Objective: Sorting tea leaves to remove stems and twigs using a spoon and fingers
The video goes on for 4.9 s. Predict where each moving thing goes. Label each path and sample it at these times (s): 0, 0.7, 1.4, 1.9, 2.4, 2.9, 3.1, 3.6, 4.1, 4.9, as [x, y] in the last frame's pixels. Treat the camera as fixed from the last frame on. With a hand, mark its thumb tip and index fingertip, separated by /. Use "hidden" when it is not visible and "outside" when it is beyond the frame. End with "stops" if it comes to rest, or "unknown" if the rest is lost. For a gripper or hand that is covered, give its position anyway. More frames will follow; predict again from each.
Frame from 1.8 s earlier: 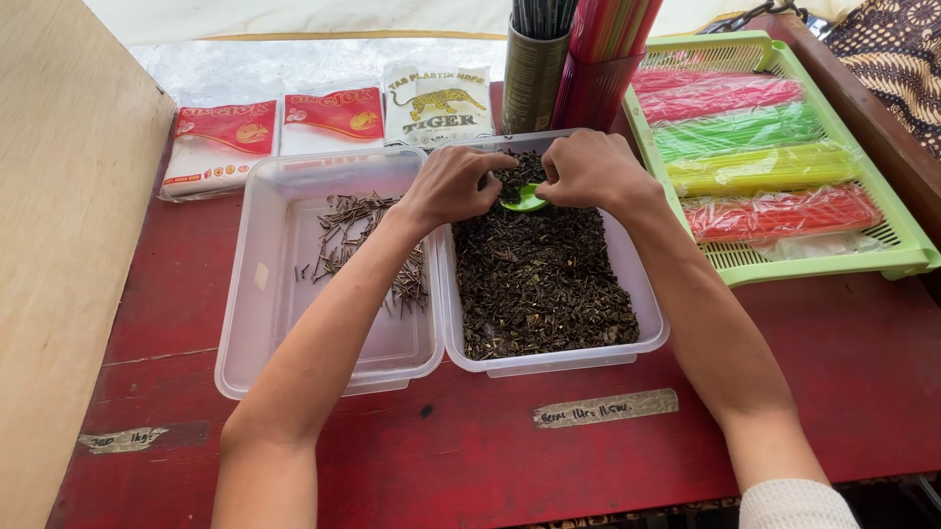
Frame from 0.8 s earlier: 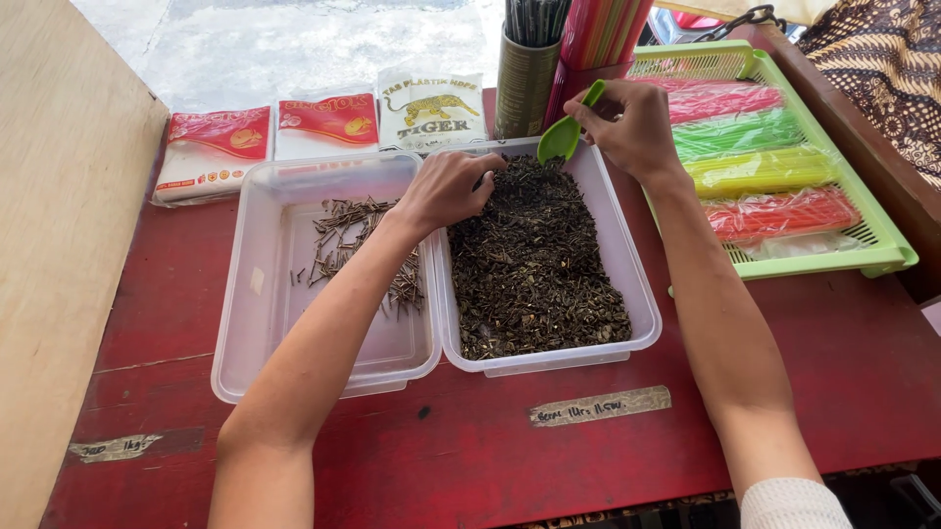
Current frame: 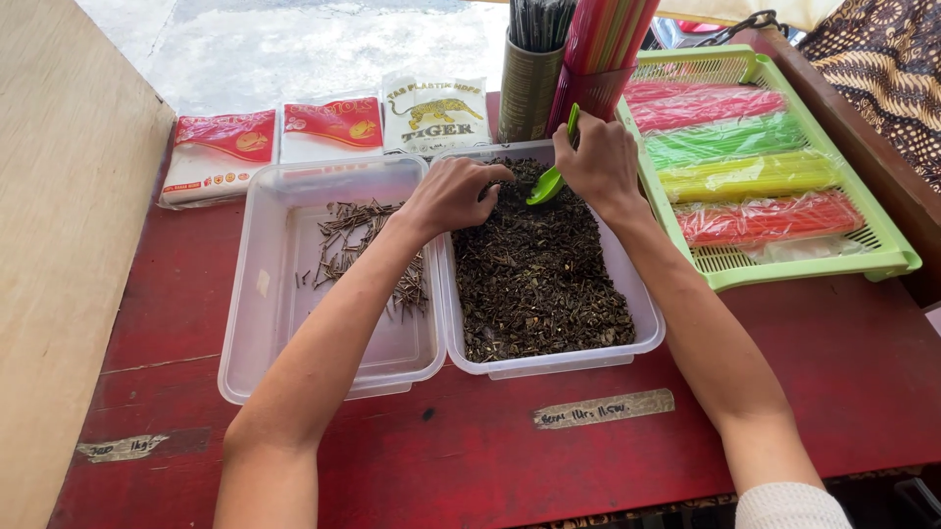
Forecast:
green plastic spoon: [550, 181] [536, 170] [536, 171] [537, 169] [538, 168] [560, 144] [569, 148] [563, 167] [552, 160] [579, 178]
left hand: [494, 189]/[513, 181] [501, 188]/[516, 182] [503, 188]/[512, 188] [499, 185]/[515, 179] [499, 187]/[507, 187] [496, 182]/[499, 182] [497, 185]/[501, 181] [502, 185]/[500, 184] [496, 179]/[492, 186] [498, 178]/[494, 177]
right hand: [566, 126]/[567, 142] [551, 117]/[552, 144] [547, 126]/[544, 149] [548, 124]/[545, 146] [554, 121]/[547, 143] [557, 115]/[569, 128] [560, 126]/[572, 140] [548, 177]/[569, 189] [543, 126]/[563, 148] [577, 119]/[603, 150]

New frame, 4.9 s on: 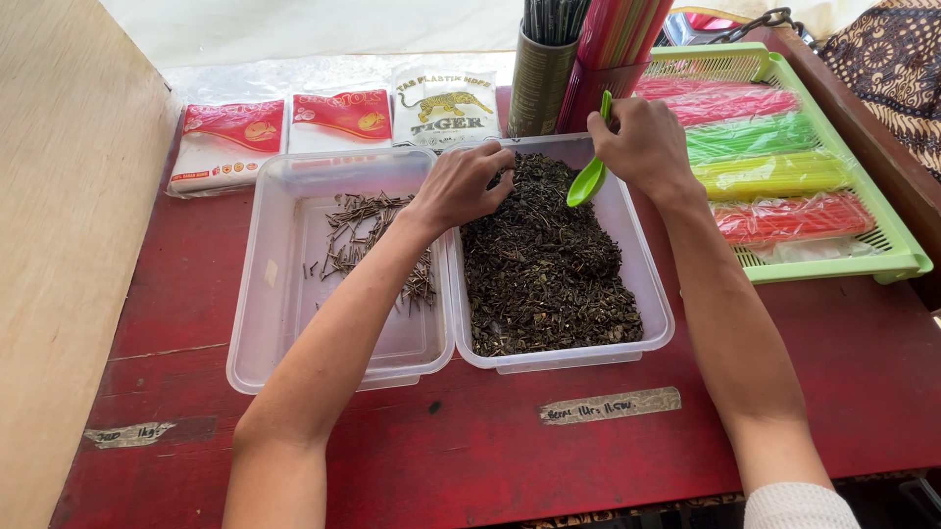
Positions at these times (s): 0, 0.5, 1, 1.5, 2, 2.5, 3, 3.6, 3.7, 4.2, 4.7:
green plastic spoon: [590, 176] [586, 173] [586, 174] [585, 177] [584, 181] [586, 175] [598, 194] [575, 173] [567, 162] [557, 139] [559, 157]
right hand: [590, 116]/[615, 148] [598, 121]/[607, 145] [595, 127]/[600, 154] [592, 131]/[596, 157] [591, 134]/[593, 160] [591, 128]/[599, 157] [590, 155]/[607, 168] [575, 128]/[580, 155] [574, 111]/[574, 139] [565, 122]/[565, 121] [562, 125]/[567, 141]

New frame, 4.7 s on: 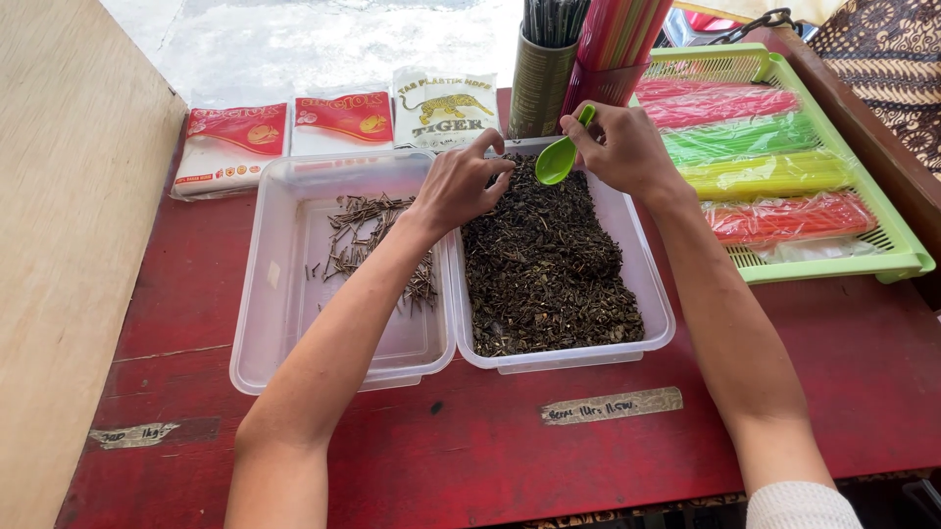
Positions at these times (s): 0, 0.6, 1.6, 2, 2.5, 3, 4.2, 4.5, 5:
left hand: [512, 174]/[509, 174] [509, 178]/[513, 174] [510, 171]/[503, 173] [511, 171]/[505, 168] [513, 181]/[501, 187] [514, 184]/[510, 187] [508, 195]/[516, 191] [511, 199]/[519, 191] [514, 196]/[525, 189]

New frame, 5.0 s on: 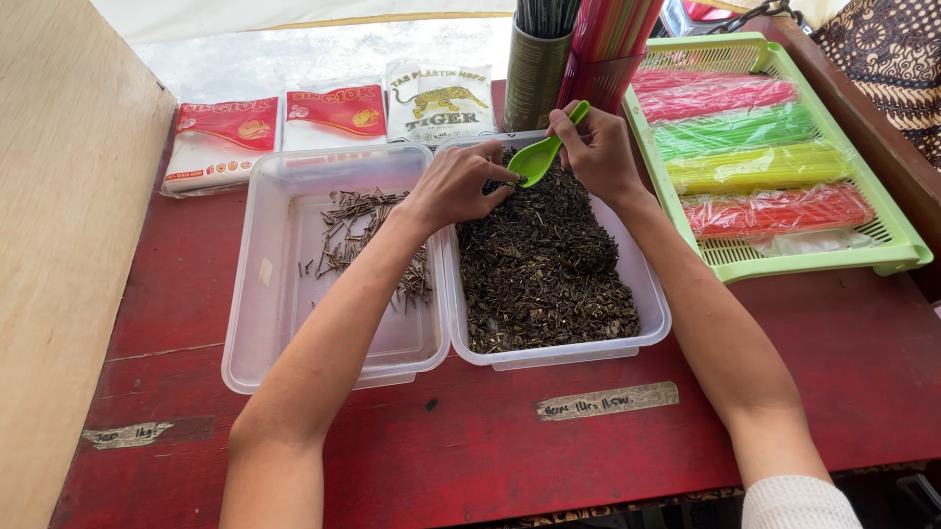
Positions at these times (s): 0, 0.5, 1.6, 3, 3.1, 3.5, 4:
green plastic spoon: [537, 157] [537, 158] [533, 148] [534, 151] [534, 151] [537, 149] [575, 115]
small brown tea stem: hidden [519, 181] [494, 142] [412, 198] [412, 197] [413, 195] hidden
left hand: [508, 190]/[519, 183] [508, 191]/[519, 184] [489, 141]/[487, 135] [406, 206]/[403, 201] [404, 208]/[402, 199] [402, 189]/[404, 192] [420, 166]/[409, 172]
right hand: [555, 110]/[547, 134] [555, 110]/[545, 134] [549, 115]/[548, 137] [547, 119]/[548, 135] [547, 119]/[548, 134] [551, 117]/[551, 134] [568, 110]/[576, 117]

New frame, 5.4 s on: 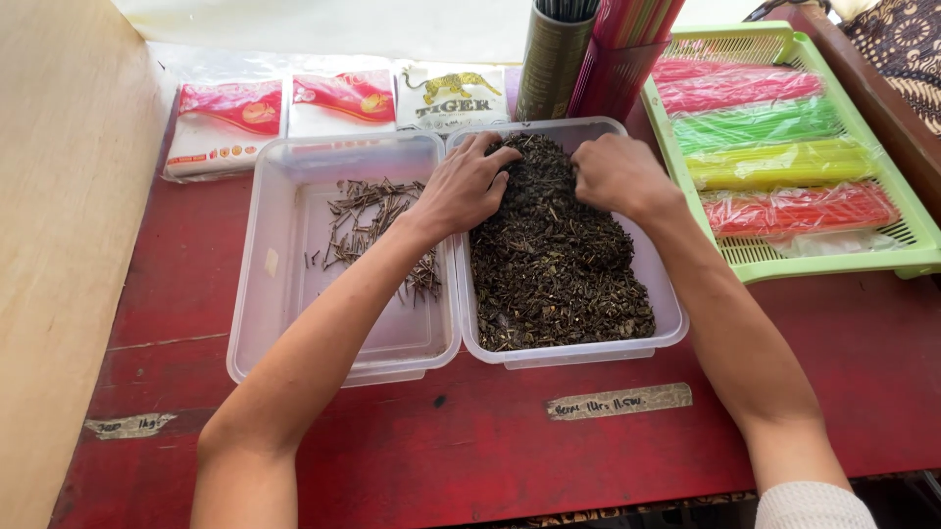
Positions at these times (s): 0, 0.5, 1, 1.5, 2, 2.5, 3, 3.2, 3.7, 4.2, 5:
green plastic spoon: hidden [580, 166] [571, 197] [570, 318] [538, 267] [549, 197] [537, 311] [508, 304] [500, 203] [569, 157] [604, 218]
left hand: [504, 176]/[519, 157] [492, 157]/[528, 137] [497, 140]/[507, 125] [512, 123]/[519, 121] stops
right hand: [584, 176]/[589, 184] [568, 170]/[550, 171] [596, 179]/[577, 186] [573, 316]/[562, 313] [545, 264]/[534, 259] [560, 193]/[548, 185] [551, 309]/[543, 303] [524, 304]/[516, 300] [511, 201]/[507, 192] [590, 150]/[581, 145] [603, 211]/[594, 211]

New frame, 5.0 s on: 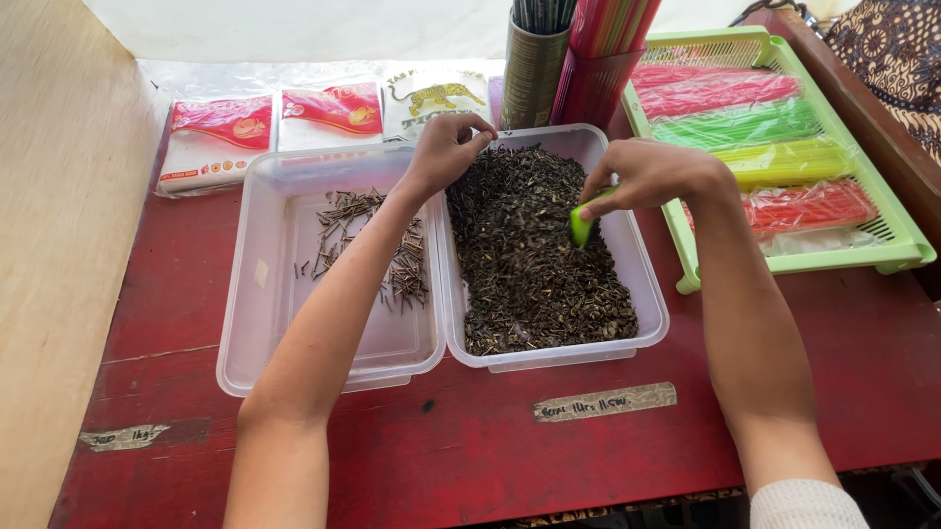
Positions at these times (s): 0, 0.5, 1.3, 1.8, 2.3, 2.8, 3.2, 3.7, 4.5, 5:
green plastic spoon: [584, 220] [548, 170] [577, 147] [576, 194] [571, 157] [564, 148] [538, 143] [546, 139] [549, 155] [535, 146]
left hand: [489, 136]/[497, 133] [488, 137]/[496, 134] [493, 135]/[497, 141] [487, 139]/[494, 136] [489, 140]/[496, 137] [489, 141]/[496, 138] [492, 138]/[497, 144] [494, 138]/[497, 144] [481, 156]/[500, 158] [479, 157]/[495, 151]
right hand: [582, 214]/[575, 214] [565, 186]/[548, 156] [573, 142]/[572, 134] [561, 194]/[585, 197] [569, 125]/[578, 132] [561, 129]/[559, 133] [539, 128]/[535, 112] [554, 116]/[549, 95] [554, 135]/[545, 132] [547, 128]/[537, 127]

